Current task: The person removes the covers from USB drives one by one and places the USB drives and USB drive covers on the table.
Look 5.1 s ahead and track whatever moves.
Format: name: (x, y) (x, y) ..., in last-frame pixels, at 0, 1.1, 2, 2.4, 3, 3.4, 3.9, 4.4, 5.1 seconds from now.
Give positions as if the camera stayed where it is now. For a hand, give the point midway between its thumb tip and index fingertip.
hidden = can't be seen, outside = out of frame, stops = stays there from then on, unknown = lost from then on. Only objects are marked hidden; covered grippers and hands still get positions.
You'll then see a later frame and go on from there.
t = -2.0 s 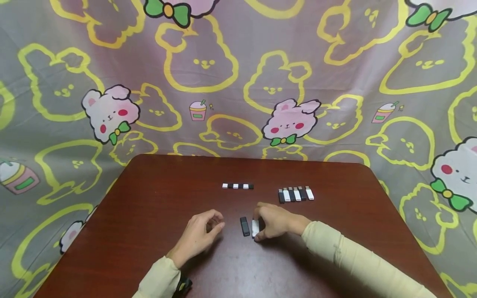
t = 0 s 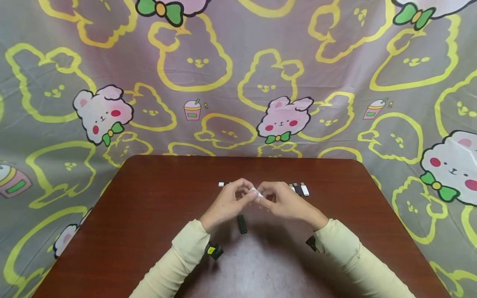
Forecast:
white USB drive: (259, 196) (263, 192) (274, 176) (274, 182) (270, 191) stops
white USB cap: (253, 191) (242, 189) (238, 190) (239, 190) (241, 191) (242, 192) (245, 185) (253, 177) (253, 180)
left hand: (256, 194) (248, 192) (243, 191) (243, 196) (247, 191) (246, 193) (248, 190) (254, 180) (255, 182)
right hand: (255, 202) (261, 198) (272, 175) (272, 179) (271, 189) (271, 190) (272, 191) (277, 175) (280, 181)

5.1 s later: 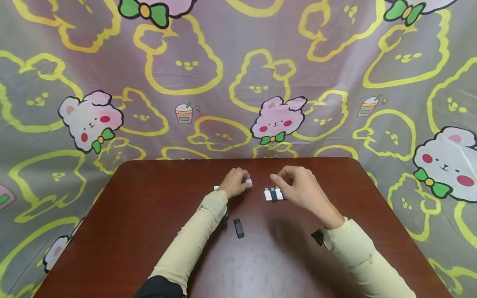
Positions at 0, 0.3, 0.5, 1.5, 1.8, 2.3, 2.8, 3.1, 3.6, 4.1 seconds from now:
left hand: (250, 184) (251, 187) (250, 188) (230, 182) (214, 194) (197, 210) (191, 220) (191, 221) (196, 218) (199, 215)
right hand: (274, 183) (275, 186) (274, 187) (266, 186) (252, 190) (238, 198) (236, 220) (237, 229) stops

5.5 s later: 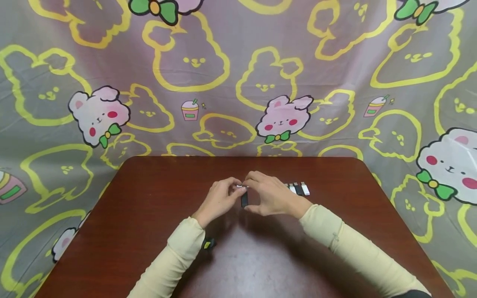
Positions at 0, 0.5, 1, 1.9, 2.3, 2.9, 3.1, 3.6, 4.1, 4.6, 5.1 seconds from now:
black USB drive: (244, 200) (251, 187) (254, 196) (265, 181) (269, 178) (264, 189) (265, 192) stops
black USB cap: (244, 191) (247, 182) (249, 191) (232, 185) (233, 186) (234, 184) (238, 184) (241, 182) (253, 177) (258, 180) (258, 184)
left hand: (244, 189) (247, 185) (252, 196) (236, 186) (234, 187) (238, 185) (240, 186) (243, 185) (253, 177) (259, 178) (259, 183)
right hand: (244, 200) (243, 193) (247, 203) (261, 187) (267, 180) (264, 190) (264, 191) (265, 191) (273, 177) (279, 175) (280, 177)

